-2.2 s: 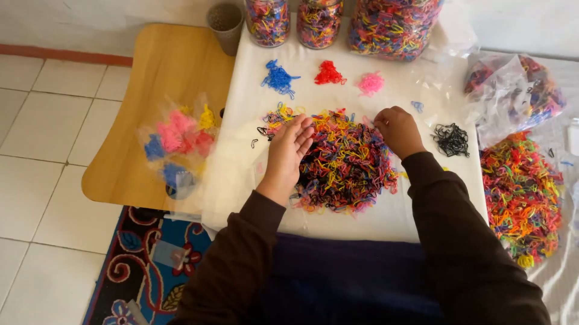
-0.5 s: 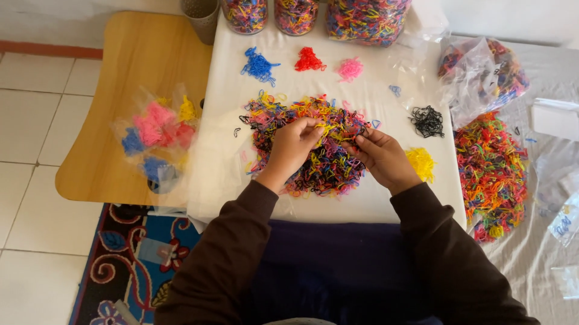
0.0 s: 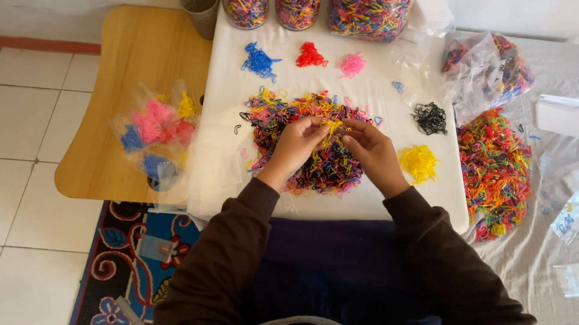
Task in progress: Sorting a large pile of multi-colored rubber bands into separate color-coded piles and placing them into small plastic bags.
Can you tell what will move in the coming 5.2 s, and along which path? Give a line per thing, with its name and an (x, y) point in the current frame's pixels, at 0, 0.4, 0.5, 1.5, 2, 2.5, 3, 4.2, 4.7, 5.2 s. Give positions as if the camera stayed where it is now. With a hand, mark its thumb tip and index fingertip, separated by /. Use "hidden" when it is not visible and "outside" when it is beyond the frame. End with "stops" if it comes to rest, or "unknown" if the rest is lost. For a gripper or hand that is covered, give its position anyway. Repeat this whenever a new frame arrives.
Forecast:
small bunch of yellow rubber bands: (331, 129) (330, 128) (326, 126) (336, 154) (329, 145) (323, 144) (334, 144) (337, 139) (344, 138) hidden
left hand: (328, 127)/(328, 123) (326, 127)/(325, 124) (323, 124)/(321, 121) (340, 141)/(349, 140) (329, 134)/(337, 129) (325, 132)/(331, 125) (330, 131)/(340, 124) (336, 137)/(335, 122) (342, 132)/(337, 122) (339, 132)/(336, 123)
right hand: (344, 140)/(345, 122) (344, 140)/(347, 133) (346, 144)/(342, 133) (356, 141)/(357, 134) (422, 154)/(422, 149) (390, 155)/(392, 149) (339, 154)/(342, 138) (423, 153)/(423, 150) (344, 150)/(348, 139) (355, 142)/(355, 136)

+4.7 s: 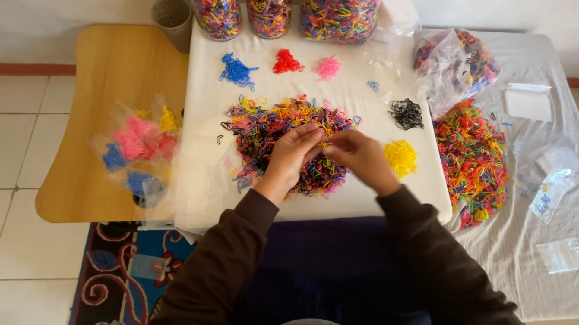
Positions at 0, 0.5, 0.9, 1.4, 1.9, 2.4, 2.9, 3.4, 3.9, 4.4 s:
small clear plastic bag: hidden hidden hidden hidden (389, 75) (330, 169) (326, 173) (323, 176) (343, 169) (333, 168)
left hand: (321, 134)/(315, 125) (317, 135)/(314, 126) (301, 137)/(305, 129) (304, 134)/(307, 125) (321, 129)/(317, 117) (341, 155)/(338, 147) (338, 159)/(334, 152) (337, 165)/(330, 152) (345, 172)/(355, 139) (339, 172)/(342, 145)
right hand: (324, 152)/(327, 140) (334, 143)/(334, 137) (403, 145)/(407, 143) (370, 112)/(369, 107) (383, 97)/(383, 81) (345, 151)/(349, 138) (339, 155)/(345, 150) (333, 160)/(329, 157) (345, 160)/(338, 159) (341, 169)/(330, 156)

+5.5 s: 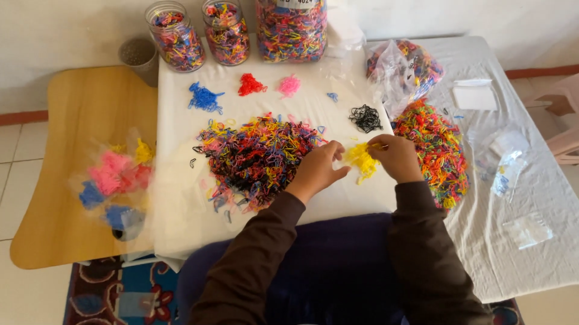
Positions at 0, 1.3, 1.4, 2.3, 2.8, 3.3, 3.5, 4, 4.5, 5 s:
small clear plastic bag: (349, 153) (362, 155) (362, 155) (356, 153) (354, 150) (353, 153) stops
left hand: (347, 171)/(342, 153) (367, 166)/(363, 148) (367, 166)/(363, 148) (370, 156)/(360, 143) (361, 158)/(352, 131) (361, 158)/(354, 134) (358, 159)/(356, 135) (354, 158)/(355, 136) (357, 161)/(359, 139) (361, 161)/(359, 140)
right hand: (370, 151)/(369, 143) (373, 152)/(372, 140) (374, 150)/(369, 141) (365, 141)/(374, 134) (381, 126)/(380, 127) (354, 164)/(357, 154) (368, 154)/(368, 148) (377, 139)/(382, 133) (378, 146)/(371, 139) (383, 139)/(375, 130)

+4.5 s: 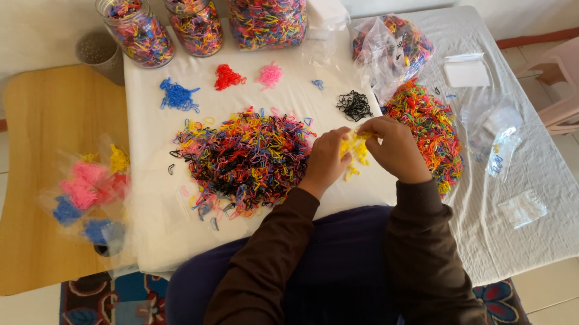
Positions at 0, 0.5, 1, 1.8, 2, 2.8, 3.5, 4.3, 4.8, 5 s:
small clear plastic bag: (349, 144) (348, 144) (345, 145) (323, 138) (322, 138) (323, 140) (333, 141) (346, 145) stops
pile of yellow rubber bands: (354, 147) (353, 148) (349, 150) (323, 143) (322, 142) (324, 144) (332, 146) (342, 147) stops
left hand: (348, 152)/(349, 129) (352, 151)/(349, 130) (353, 148)/(342, 126) (339, 134)/(313, 119) (338, 135)/(311, 121) (339, 136)/(315, 121) (344, 141)/(327, 122) (347, 148)/(345, 127) stops
right hand: (369, 137)/(361, 129) (375, 130)/(365, 121) (353, 136)/(354, 133) (351, 151)/(351, 149) (336, 162)/(336, 164) (332, 142)/(327, 127) (338, 158)/(348, 131) (374, 121)/(374, 116) (362, 137)/(358, 131) (366, 135)/(361, 130)

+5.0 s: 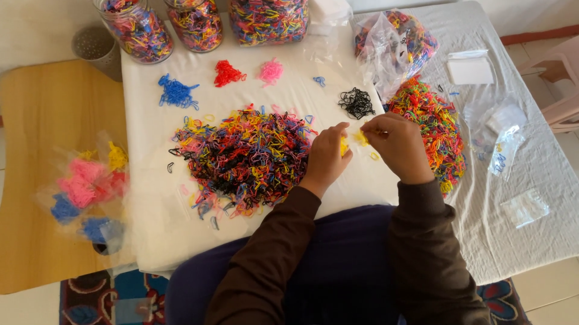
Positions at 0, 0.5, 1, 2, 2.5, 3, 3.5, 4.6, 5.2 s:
small clear plastic bag: (347, 142) (351, 143) (351, 142) (331, 138) (332, 139) (336, 141) (343, 142) stops
pile of yellow rubber bands: (345, 144) (353, 143) (353, 142) (329, 139) (331, 141) (335, 143) (341, 143) stops
left hand: (348, 145)/(347, 124) (352, 149)/(354, 129) (356, 149)/(349, 127) (346, 138)/(326, 120) (347, 140)/(327, 121) (349, 143)/(332, 121) (352, 145)/(343, 125) (354, 143)/(340, 122) (354, 145)/(338, 123)
right hand: (368, 133)/(363, 128) (371, 137)/(368, 127) (385, 116)/(377, 112) (348, 139)/(353, 134) (365, 142)/(368, 137) (358, 150)/(361, 145) (381, 118)/(385, 112) (375, 138)/(375, 129) (367, 162)/(366, 154)

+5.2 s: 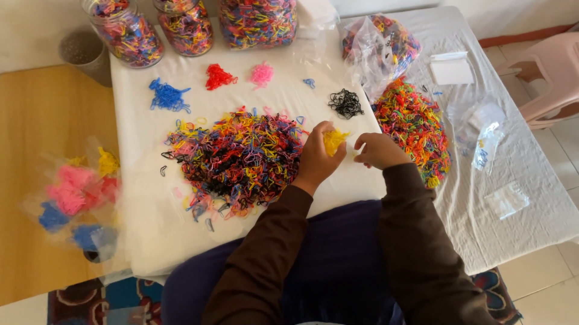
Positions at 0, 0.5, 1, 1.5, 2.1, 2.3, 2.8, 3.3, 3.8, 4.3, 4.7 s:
small clear plastic bag: (335, 140) (336, 141) (336, 141) (334, 141) (344, 128) (342, 131) (344, 129) (341, 124) (324, 110) (164, 64) (115, 60)
pile of yellow rubber bands: (334, 141) (335, 141) (335, 141) (333, 142) (342, 131) (340, 133) (341, 133) (339, 129) (321, 111) (167, 71) (121, 64)
left hand: (345, 143)/(330, 122) (344, 144)/(333, 124) (344, 143)/(332, 125) (346, 145)/(332, 124) (348, 143)/(342, 122) (344, 144)/(340, 128) (342, 146)/(338, 131) (343, 145)/(337, 128) (324, 129)/(313, 96) (162, 78)/(154, 68) (114, 68)/(109, 63)
right hand: (358, 160)/(357, 152) (363, 110)/(366, 109) (347, 122)/(349, 123) (340, 134)/(345, 133) (354, 120)/(359, 118) (352, 116)/(356, 125) (345, 119)/(354, 110) (356, 115)/(370, 99) (332, 99)/(336, 96) (341, 115)/(331, 117) (349, 115)/(339, 118)

